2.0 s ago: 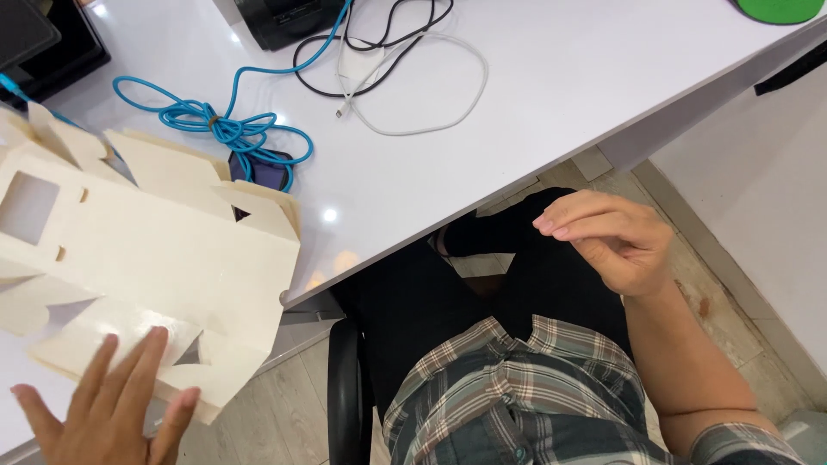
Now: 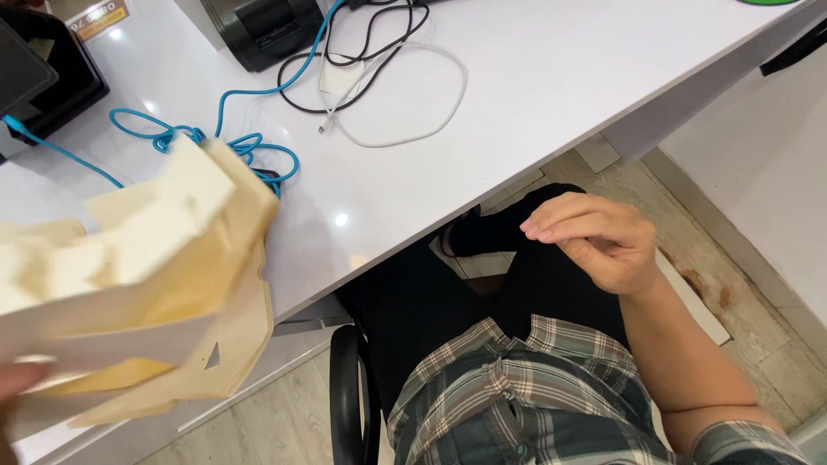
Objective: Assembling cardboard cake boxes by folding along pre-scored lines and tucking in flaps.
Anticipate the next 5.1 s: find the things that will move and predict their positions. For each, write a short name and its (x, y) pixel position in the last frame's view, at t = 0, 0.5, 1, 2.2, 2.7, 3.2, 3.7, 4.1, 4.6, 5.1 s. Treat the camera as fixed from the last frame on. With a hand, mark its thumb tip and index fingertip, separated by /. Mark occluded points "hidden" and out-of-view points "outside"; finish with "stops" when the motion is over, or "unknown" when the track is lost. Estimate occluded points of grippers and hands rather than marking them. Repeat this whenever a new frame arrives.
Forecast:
cream cardboard cake box with window: hidden (126, 332) (156, 264) (467, 181) (465, 174) (501, 151) (448, 147) (373, 138) (423, 156) (447, 172)
stack of flat cream box blanks: hidden (146, 348) hidden (145, 316) stops
right hand: (554, 231)/(540, 240) (551, 234)/(545, 242) (552, 232)/(541, 236) (571, 194)/(563, 133) (525, 233)/(509, 197) (553, 205)/(552, 174) (580, 187)/(573, 143) (523, 371)/(542, 310) (574, 230)/(595, 211) (549, 253)/(557, 257)

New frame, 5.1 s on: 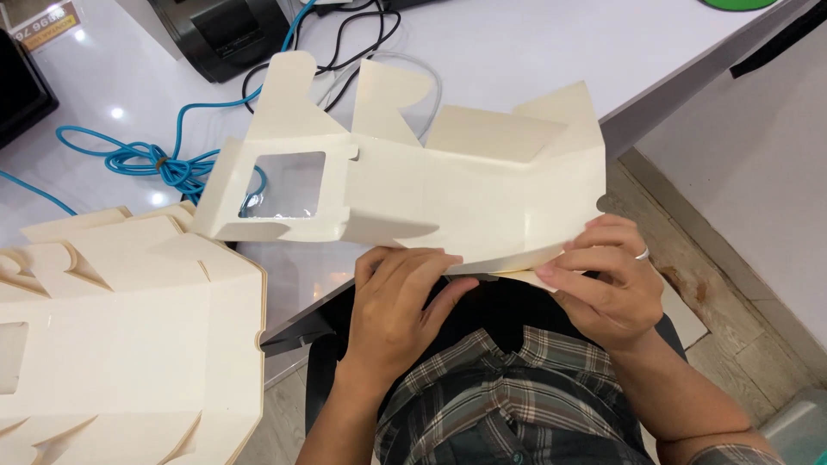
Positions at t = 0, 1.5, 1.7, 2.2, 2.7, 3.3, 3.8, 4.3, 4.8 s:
cream cardboard cake box with window: (426, 191) (425, 207) (421, 205) (425, 203) (421, 202) (418, 203) (429, 199) (447, 220) (455, 229)
left hand: (468, 283)/(453, 256) (476, 283)/(503, 261) (473, 270)/(490, 253) (473, 273)/(504, 253) (469, 268)/(485, 246) (473, 270)/(496, 254) (482, 280)/(508, 272) (515, 333)/(532, 300) (477, 294)/(498, 283)
right hand: (534, 271)/(541, 277) (520, 259)/(532, 266) (546, 242)/(574, 246) (505, 257)/(510, 269) (541, 250)/(572, 260) (509, 259)/(517, 280) (528, 276)/(529, 280) (601, 189)/(600, 170) (632, 206)/(627, 214)

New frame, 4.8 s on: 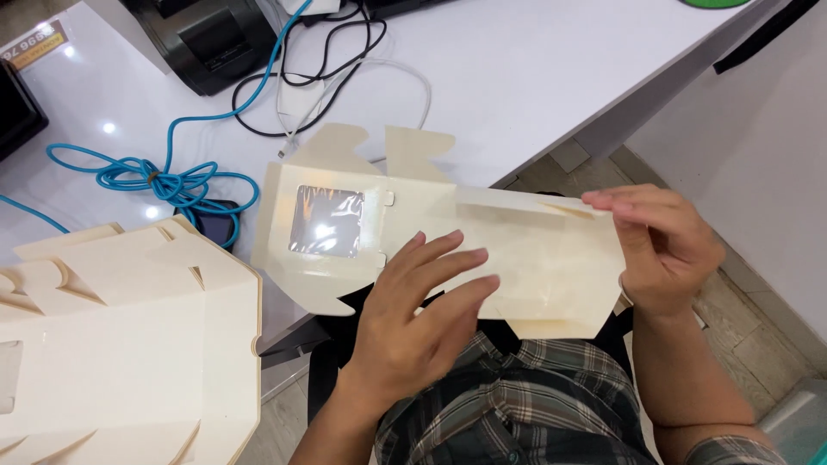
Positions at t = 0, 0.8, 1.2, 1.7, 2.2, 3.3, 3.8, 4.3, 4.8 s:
cream cardboard cake box with window: (446, 232) (429, 263) (425, 250) (414, 252) (409, 253) (419, 250) stops
left hand: (470, 296)/(489, 284) (488, 291)/(492, 241) (483, 283)/(501, 251) (494, 301)/(500, 262) (468, 283)/(490, 257) (496, 278)/(500, 243) (510, 280)/(514, 248) (517, 279)/(517, 247) (525, 284)/(518, 248)
right hand: (620, 204)/(615, 211) (587, 291)/(585, 288) (555, 290)/(534, 260) (563, 326)/(546, 279) (600, 360)/(555, 314) (558, 315)/(534, 268) (529, 305)/(526, 269) (525, 297)/(532, 246) (522, 302)/(534, 252)

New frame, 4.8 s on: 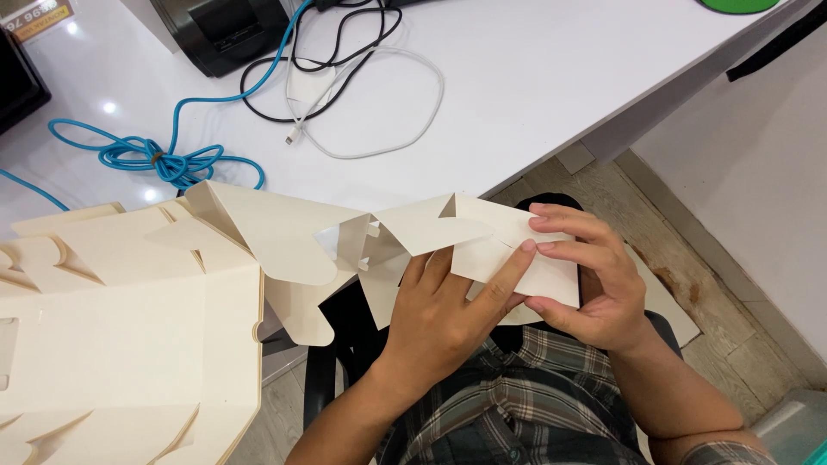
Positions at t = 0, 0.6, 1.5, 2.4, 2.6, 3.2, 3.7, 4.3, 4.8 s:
cream cardboard cake box with window: (426, 239) (437, 241) (468, 165) (460, 163) (465, 159) (464, 160) (473, 163) (488, 158) (494, 157)
left hand: (532, 283)/(529, 247) (520, 282)/(557, 267) (462, 263)/(410, 186) (442, 243)/(440, 179) (444, 236)/(471, 187) (465, 247)/(466, 211) (444, 249)/(448, 185) (463, 252)/(421, 170) (459, 256)/(424, 175)
right hand: (528, 301)/(544, 252) (566, 289)/(563, 257) (599, 200)/(579, 167) (557, 224)/(540, 194) (553, 229)/(551, 201) (551, 225)/(553, 214) (569, 227)/(562, 217) (571, 230)/(575, 218) (576, 233)/(578, 215)

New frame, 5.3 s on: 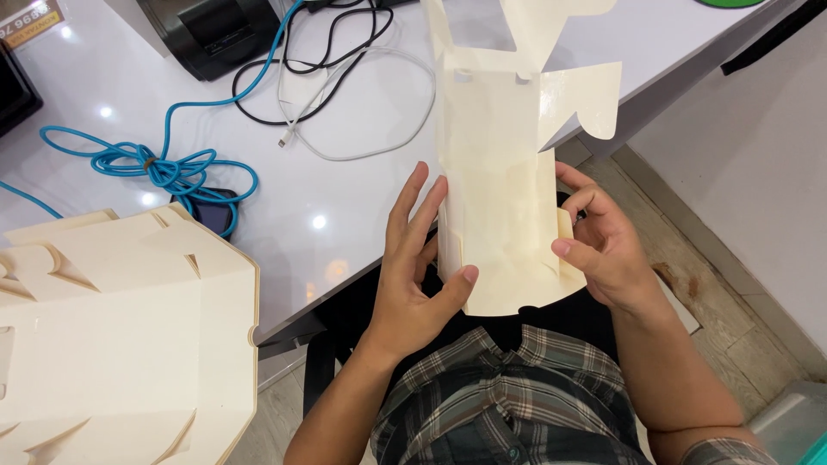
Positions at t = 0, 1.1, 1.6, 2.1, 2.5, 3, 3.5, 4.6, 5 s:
cream cardboard cake box with window: (498, 161) (494, 173) (496, 187) (491, 191) (494, 188) (493, 188) (490, 195) (496, 196) (497, 196)
left hand: (474, 271)/(440, 180) (475, 302)/(412, 169) (484, 312)/(418, 170) (478, 280)/(444, 182) (467, 273)/(421, 186) (471, 270)/(419, 176) (469, 271)/(425, 169) stops
right hand: (558, 241)/(567, 223) (604, 218)/(586, 137) (605, 219)/(563, 167) (574, 232)/(559, 165) (585, 231)/(574, 163) (578, 228)/(574, 153) (559, 246)/(554, 158) (565, 240)/(568, 158) (567, 250)/(553, 165)

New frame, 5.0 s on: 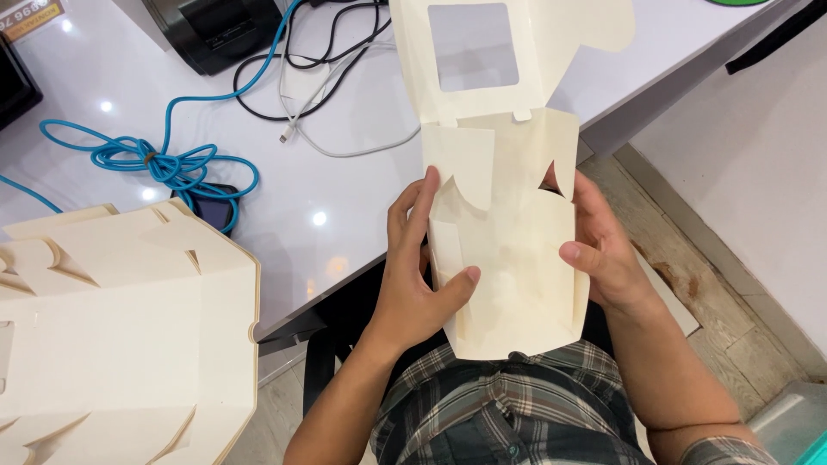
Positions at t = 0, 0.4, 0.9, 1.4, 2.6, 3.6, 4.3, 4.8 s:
cream cardboard cake box with window: (498, 194) (504, 204) (526, 226) (546, 186) (518, 172) (513, 192) (478, 206) (496, 200)
left hand: (468, 274)/(430, 168) (466, 280)/(434, 170) (483, 304)/(465, 188) (476, 318)/(470, 257) (475, 256)/(458, 263) (479, 260)/(476, 276) (466, 253)/(485, 256) (466, 250)/(481, 250)
right hand: (567, 248)/(553, 162) (609, 199)/(571, 169) (578, 195)/(584, 198) (611, 178)/(624, 165) (599, 210)/(619, 191) (527, 243)/(555, 190) (488, 243)/(516, 238) (481, 263)/(489, 238)

